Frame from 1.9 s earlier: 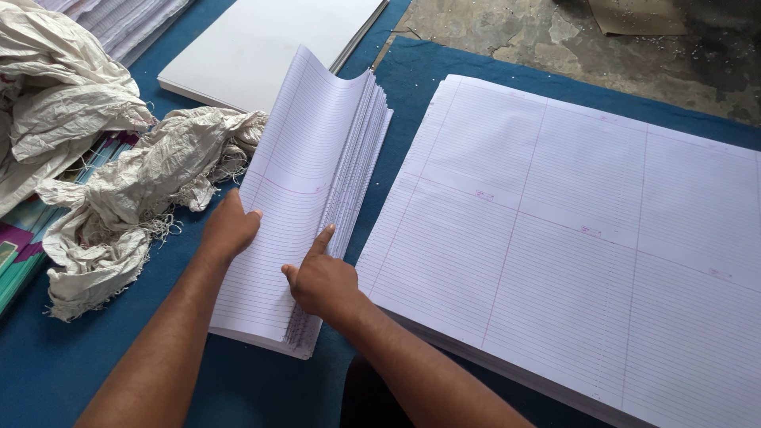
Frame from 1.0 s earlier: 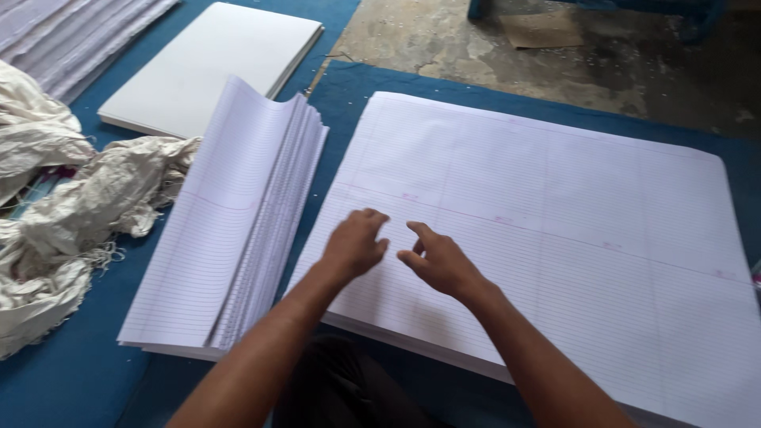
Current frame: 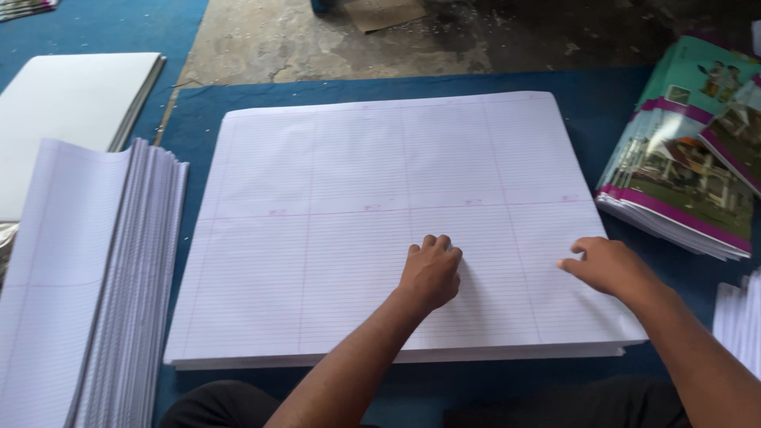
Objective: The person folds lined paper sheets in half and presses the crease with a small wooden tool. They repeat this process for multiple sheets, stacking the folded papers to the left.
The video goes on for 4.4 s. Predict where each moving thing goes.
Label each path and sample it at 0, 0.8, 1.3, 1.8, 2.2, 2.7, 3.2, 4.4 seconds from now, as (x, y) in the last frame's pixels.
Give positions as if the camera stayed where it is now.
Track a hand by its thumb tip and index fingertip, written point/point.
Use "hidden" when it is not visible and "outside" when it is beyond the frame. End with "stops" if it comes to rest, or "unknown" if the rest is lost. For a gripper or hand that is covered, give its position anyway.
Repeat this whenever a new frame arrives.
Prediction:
bunch of large lined paper sheets: (398, 216) (397, 215) (398, 213) (396, 208) (406, 203) (396, 202) (397, 201) (401, 199)
left hand: (451, 274)/(453, 262) (488, 269)/(495, 254) (488, 270)/(495, 256) (520, 262)/(513, 244) (552, 227)/(544, 224) (528, 180)/(530, 196) (518, 166)/(525, 180) (543, 164)/(524, 172)
right hand: (561, 265)/(579, 253) (617, 294)/(626, 296) (620, 294)/(629, 293) (622, 300)/(627, 317) (610, 284)/(629, 310) (538, 301)/(557, 305) (584, 320)/(607, 323) (596, 323)/(626, 330)

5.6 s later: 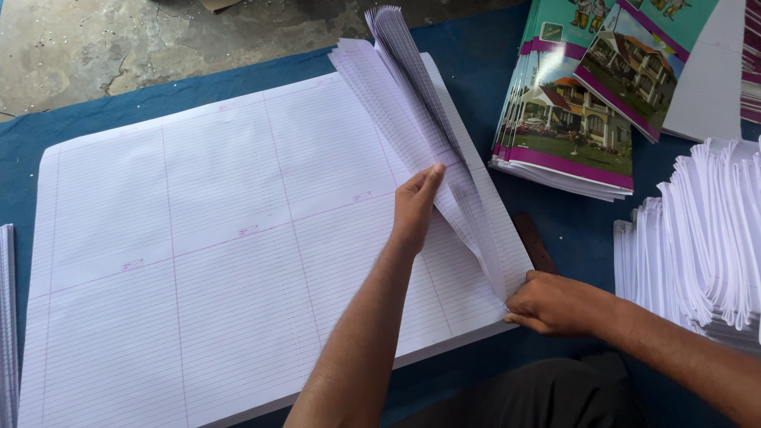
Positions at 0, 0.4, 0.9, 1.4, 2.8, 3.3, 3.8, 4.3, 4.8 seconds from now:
bunch of large lined paper sheets: (284, 229) (284, 230) (283, 230) (284, 230) (289, 225) (291, 224) (287, 230) (320, 234) (272, 248)
left hand: (438, 169)/(446, 174) (443, 173)/(437, 170) (444, 188)/(414, 153) (442, 174)/(448, 176) (440, 168)/(419, 148) (450, 179)/(447, 172) (444, 163)/(440, 178) (326, 208)/(323, 216) (208, 262)/(203, 272)
right hand: (508, 327)/(529, 327) (507, 327)/(529, 328) (507, 328)/(528, 327) (506, 328)/(526, 327) (488, 167)/(485, 181) (499, 193)/(507, 203) (441, 188)/(454, 196) (357, 235)/(374, 218) (327, 264)/(341, 211)

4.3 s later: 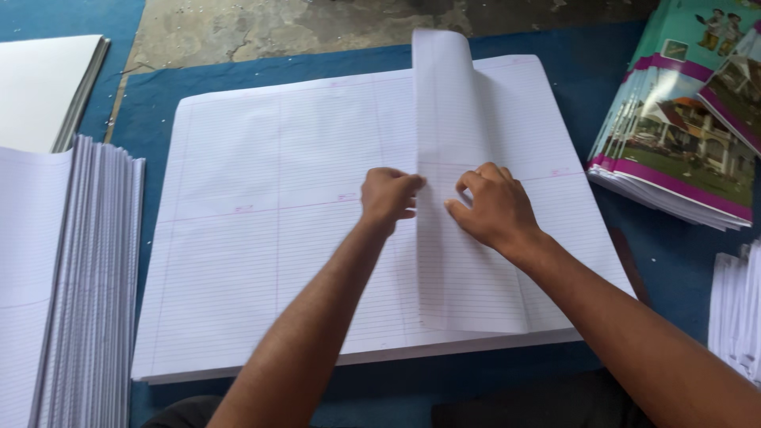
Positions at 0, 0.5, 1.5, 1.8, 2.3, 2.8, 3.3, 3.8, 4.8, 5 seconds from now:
bunch of large lined paper sheets: (410, 202) (363, 209) (274, 219) (274, 217) (270, 220) (271, 219) (281, 217) (270, 217) (261, 226) (262, 224)
left hand: (420, 179)/(413, 187) (304, 214)/(298, 222) (166, 230)/(162, 236) (163, 229)/(160, 233) (164, 232)/(155, 233) (160, 233)/(159, 233) (161, 235)/(156, 229) (304, 277)/(284, 217) (300, 288)/(284, 204) (302, 287)/(285, 204)
right hand: (448, 207)/(464, 194) (413, 231)/(430, 186) (338, 243)/(355, 191) (335, 245)/(353, 193) (344, 201)/(365, 173) (345, 202)/(366, 171) unknown

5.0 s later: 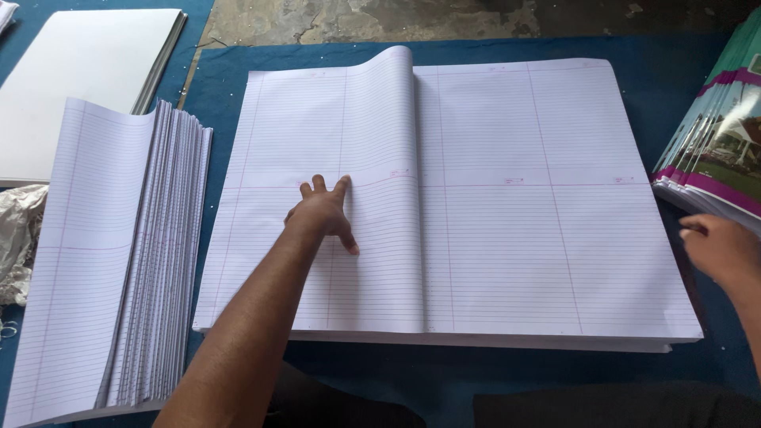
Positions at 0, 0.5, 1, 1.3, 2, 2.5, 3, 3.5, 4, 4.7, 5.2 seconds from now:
flat dark wooden creasing tool: (691, 285) (690, 281) (637, 217) (501, 221) (422, 242) (423, 180) (422, 112) (426, 82) (420, 77) (417, 142) (420, 202)
left hand: (358, 254)/(345, 177) (356, 255)/(344, 177) (356, 253)/(344, 176) (358, 252)/(346, 176) (357, 253)/(347, 177) (357, 251)/(347, 176) (357, 250)/(347, 175) (355, 247)/(347, 171) (353, 247)/(346, 170) (353, 256)/(345, 175) (356, 256)/(323, 197)
right hand: (686, 232)/(690, 224) (680, 278)/(689, 281) (631, 220)/(640, 214) (505, 222)/(490, 193) (439, 251)/(409, 228) (442, 185)/(415, 165) (435, 120)/(420, 99) (435, 95)/(431, 65) (427, 89)/(427, 60) (425, 150)/(408, 126) (433, 211)/(407, 185)

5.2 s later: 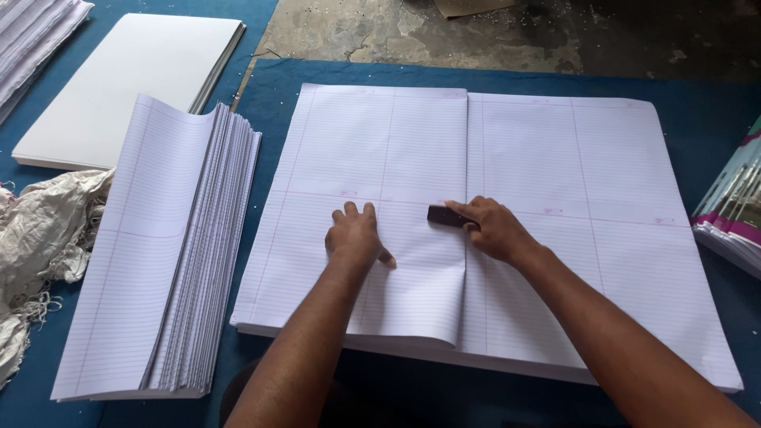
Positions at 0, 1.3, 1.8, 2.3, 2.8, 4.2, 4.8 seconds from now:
bunch of large lined paper sheets: (371, 204) (367, 205) (366, 206) (370, 206) (373, 201) (439, 207) (425, 206)
flat dark wooden creasing tool: (464, 220) (495, 291) (585, 246) stops
left hand: (395, 266)/(367, 207) (391, 266)/(364, 216) (391, 266)/(364, 217) (393, 267)/(364, 220) (334, 219)/(322, 214) (342, 225)/(347, 224) (349, 219)/(348, 218)
right hand: (472, 230)/(449, 203) (502, 301)/(473, 274) (577, 251)/(588, 231) (501, 246)/(509, 231) (454, 213)/(460, 224) (480, 200)/(487, 205) (443, 228)/(468, 186)

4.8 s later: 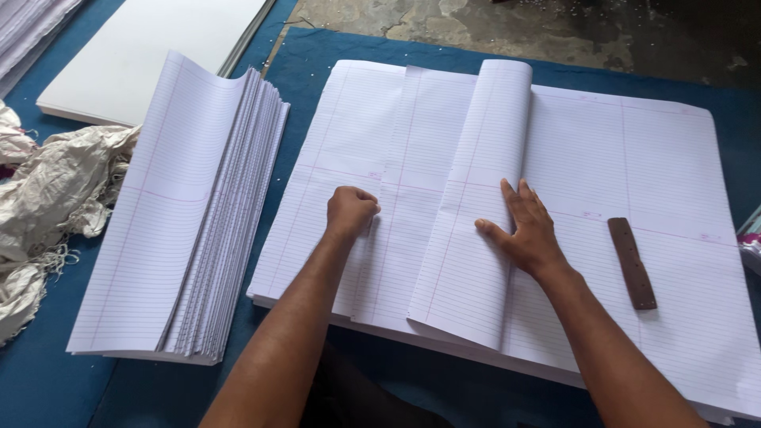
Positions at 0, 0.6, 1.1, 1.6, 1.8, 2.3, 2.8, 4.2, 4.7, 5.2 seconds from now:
bunch of large lined paper sheets: (458, 200) (437, 194) (434, 193) (433, 194) (433, 194) (433, 193) (433, 193) (431, 196) (435, 195) (438, 194)
flat dark wooden creasing tool: (631, 263) (631, 263) (631, 263) (631, 263) (631, 263) (631, 263) (631, 263) (629, 266) (612, 248) (478, 220)
left hand: (377, 207)/(376, 205) (398, 219)/(376, 206) (391, 217)/(376, 206) (386, 216)/(379, 206) (385, 216)/(380, 205) (384, 206)/(380, 203) (387, 204)/(380, 203) (390, 205)/(394, 203) (409, 228)/(402, 187) (412, 226)/(406, 170)
right hand: (476, 225)/(505, 183) (431, 216)/(460, 177) (454, 202)/(479, 172) (446, 206)/(473, 172) (444, 207)/(471, 173) (442, 208)/(469, 175) (442, 208)/(472, 175) (597, 231)/(628, 213) (598, 249)/(611, 244) (478, 227)/(462, 204)

